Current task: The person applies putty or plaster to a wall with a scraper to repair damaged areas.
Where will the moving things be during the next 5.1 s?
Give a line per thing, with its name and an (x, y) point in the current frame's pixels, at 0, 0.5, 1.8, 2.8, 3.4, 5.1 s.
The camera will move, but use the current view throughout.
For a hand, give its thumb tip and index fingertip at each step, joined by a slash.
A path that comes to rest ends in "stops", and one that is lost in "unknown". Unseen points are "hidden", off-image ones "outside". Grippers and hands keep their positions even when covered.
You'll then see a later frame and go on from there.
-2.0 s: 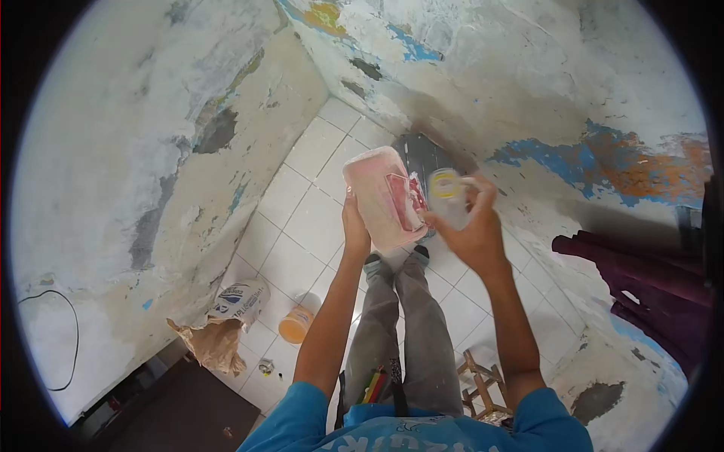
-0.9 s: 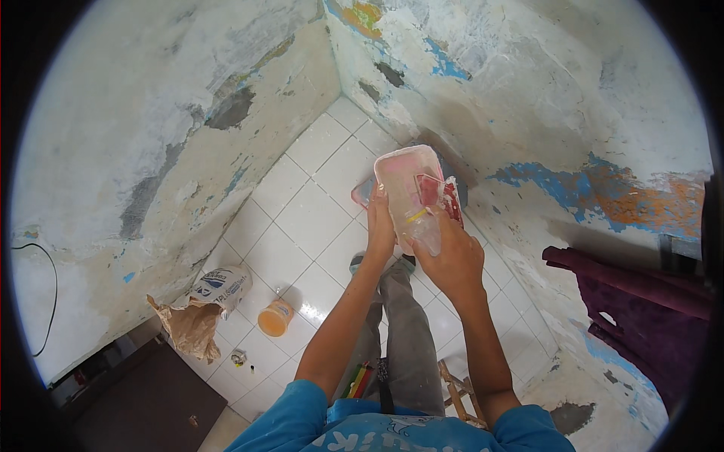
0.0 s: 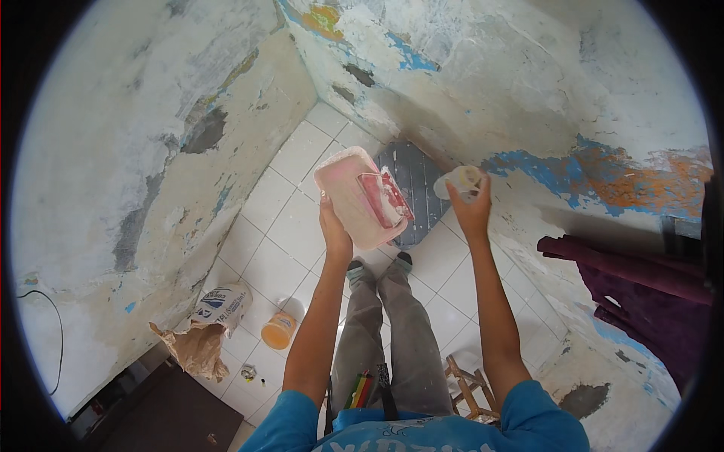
pink plastic tub of putty: (360, 199) (371, 197) (418, 205) (357, 144) (354, 155) (391, 167)
red plastic scraper: (386, 198) (399, 200) (452, 225) (364, 136) (327, 169) (374, 150)
clear plastic cup: (458, 183) (437, 181) hidden hidden hidden hidden
left hand: (323, 195)/(338, 184) (332, 191)/(350, 180) (362, 207)/(391, 184) (286, 134)/(339, 125) (288, 146)/(331, 134) (310, 134)/(359, 124)
right hand: (449, 185)/(471, 168) (426, 184)/(448, 160) (463, 248)/(469, 213) (377, 161)/(404, 139) (340, 184)/(361, 166) (377, 183)/(401, 122)

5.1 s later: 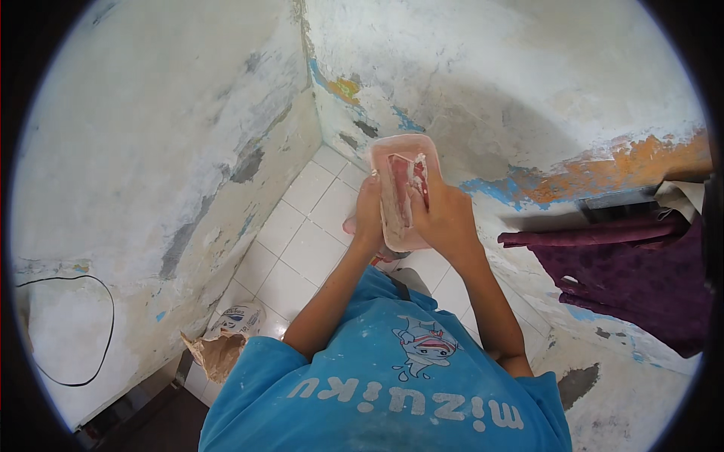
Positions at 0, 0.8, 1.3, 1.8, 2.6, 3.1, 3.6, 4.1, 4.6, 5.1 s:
pink plastic tub of putty: (406, 192) (411, 190) (414, 190) (416, 193) (411, 192) (411, 188) (432, 195) (460, 205) stops
red plastic scraper: (408, 184) (404, 192) (416, 178) (409, 179) (415, 177) (425, 192) (442, 189) (469, 192) (470, 210) (459, 194)
left hand: (369, 176)/(388, 171) (379, 177)/(395, 173) (382, 171)/(395, 169) (381, 174)/(398, 169) (380, 176)/(394, 172) (381, 173)/(397, 167) (402, 182)/(417, 176) (429, 189)/(439, 185) (432, 193)/(443, 185) (422, 188)/(437, 182)
right hand: (411, 196)/(417, 174) (415, 197)/(421, 182) (421, 183)/(428, 169) (418, 182)/(424, 163) (419, 179)/(429, 157) (430, 201)/(437, 189) (452, 191)/(454, 177) (475, 201)/(478, 194) (479, 212)/(481, 209) (469, 200)/(469, 195)

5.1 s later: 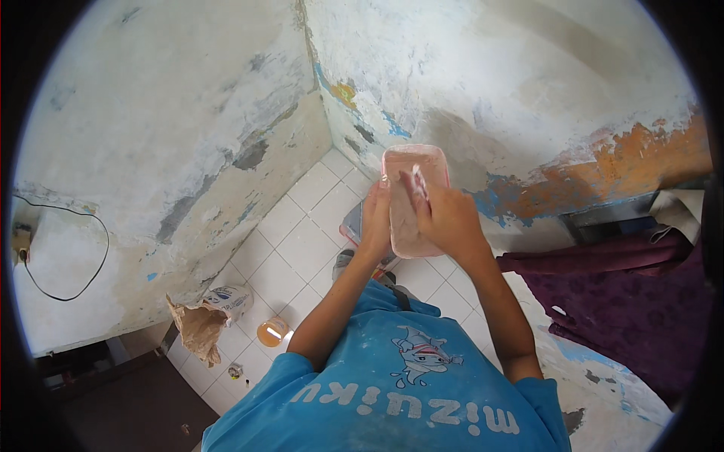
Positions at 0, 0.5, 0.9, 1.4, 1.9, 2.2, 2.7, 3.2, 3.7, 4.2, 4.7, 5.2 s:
pink plastic tub of putty: (416, 200) (387, 179) (366, 162) (368, 165) (365, 163) (367, 169) (364, 163) (365, 165) (373, 168) (367, 181) (368, 179) (364, 176)
red plastic scraper: (413, 190) (386, 171) (372, 160) (363, 152) (366, 158) (369, 151) (376, 142) (371, 161) (378, 158) (376, 151) (378, 172) (366, 167)
left hand: (379, 182)/(401, 180) (354, 165)/(372, 162) (338, 152)/(357, 145) (338, 149)/(360, 148) (336, 147)/(358, 147) (335, 149)/(358, 149) (333, 145)/(354, 144) (336, 147)/(357, 148) (344, 141)/(361, 145) (342, 156)/(365, 160) (339, 157)/(359, 158) (338, 157)/(357, 156)
right hand: (421, 196)/(426, 193) (389, 175)/(397, 176) (376, 167)/(384, 166) (363, 156)/(373, 155) (369, 162)/(376, 155) (368, 158)/(379, 157) (375, 148)/(386, 150) (371, 165)/(381, 166) (384, 169)/(391, 165) (373, 157)/(387, 155) (377, 177)/(389, 175) (367, 171)/(378, 172)

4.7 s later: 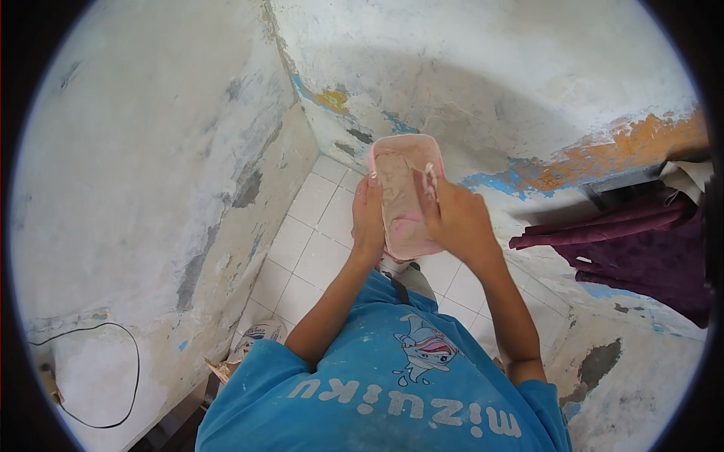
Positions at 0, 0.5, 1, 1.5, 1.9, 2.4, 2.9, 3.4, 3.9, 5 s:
pink plastic tub of putty: (407, 195) (401, 193) (401, 194) (401, 195) (406, 193) (406, 185) (410, 185) (418, 190) (427, 196) (445, 198)
red plastic scraper: (424, 190) (412, 188) (413, 192) (417, 191) (415, 179) (402, 191) (404, 185) (410, 174) (429, 169) (470, 181)
left hand: (373, 180)/(389, 174) (370, 180)/(385, 173) (370, 179)/(380, 174) (370, 178)/(382, 173) (375, 177)/(390, 172) (371, 173)/(384, 167) (377, 172)/(387, 167) (382, 172)/(397, 168) (390, 178)/(407, 174) (419, 189)/(418, 180)
right hand: (426, 196)/(435, 190) (416, 193)/(424, 189) (420, 202)/(422, 192) (418, 202)/(425, 197) (416, 186)/(423, 182) (413, 195)/(415, 179) (415, 192)/(419, 182) (418, 180)/(424, 177) (431, 178)/(442, 176) (474, 193)/(476, 184)

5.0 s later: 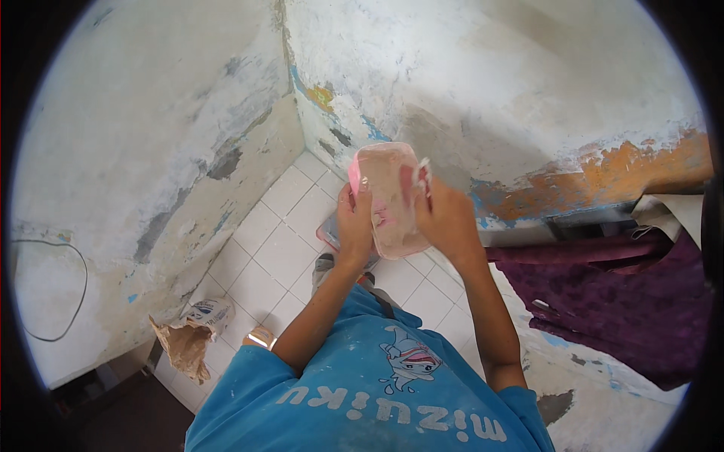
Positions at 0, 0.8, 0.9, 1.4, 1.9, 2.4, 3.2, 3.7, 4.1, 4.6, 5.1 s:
pink plastic tub of putty: (390, 200) (404, 209) (400, 206) (363, 205) (327, 185) (328, 181) (329, 193) (330, 189) (332, 189) (336, 212) (321, 247)
red plastic scraper: (415, 185) (422, 198) (429, 194) (378, 223) (383, 223) (372, 197) (383, 192) (332, 226) (363, 214) (468, 160) (489, 103)
left hand: (364, 184)/(369, 179) (372, 194)/(382, 186) (365, 188)/(379, 183) (359, 154)/(379, 170) (321, 134)/(340, 153) (316, 134)/(334, 152) (343, 153)/(342, 160) (333, 148)/(335, 172) (321, 153)/(333, 168) (316, 184)/(332, 188) (298, 222)/(312, 226)
right hand: (416, 197)/(422, 190) (427, 202)/(434, 199) (437, 192)/(442, 191) (417, 228)/(399, 216) (419, 240)/(396, 223) (391, 195)/(387, 199) (387, 184)/(404, 181) (343, 212)/(343, 217) (381, 206)/(374, 194) (479, 168)/(477, 166) (471, 125)/(481, 98)

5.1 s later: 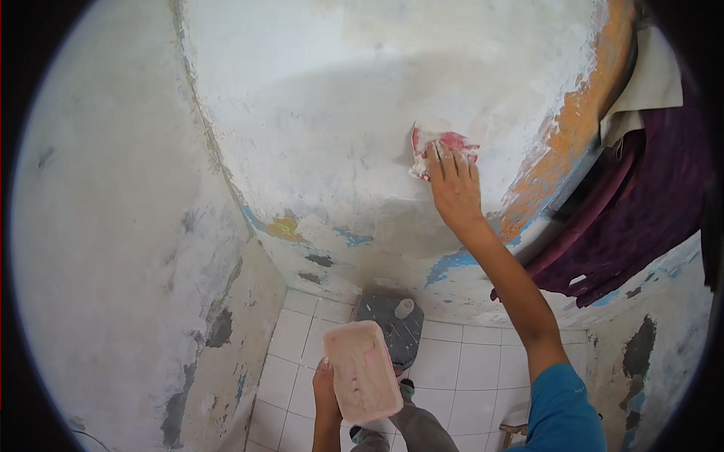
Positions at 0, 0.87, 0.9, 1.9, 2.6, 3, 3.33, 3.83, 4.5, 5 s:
pink plastic tub of putty: (362, 372) (363, 396) (365, 395) (379, 399) (376, 401) (366, 403) (356, 408) hidden hidden hidden
red plastic scraper: (442, 149) (450, 116) (452, 115) (443, 123) (407, 197) (409, 153) (405, 126) (397, 142) (439, 108) (452, 121)
left hand: (326, 360)/(342, 357) (327, 386)/(343, 384) (329, 385)/(345, 383) (342, 391)/(356, 382) (338, 397)/(352, 381) (327, 395)/(344, 386) (326, 400)/(338, 393) unknown
right hand: (439, 179)/(434, 149) (447, 143)/(446, 111) (448, 148)/(446, 118) (435, 150)/(432, 123) (407, 207)/(398, 188) (410, 175)/(402, 152) (410, 153)/(404, 127) (404, 165)/(398, 140) (437, 137)/(433, 110) (451, 149)/(445, 121)

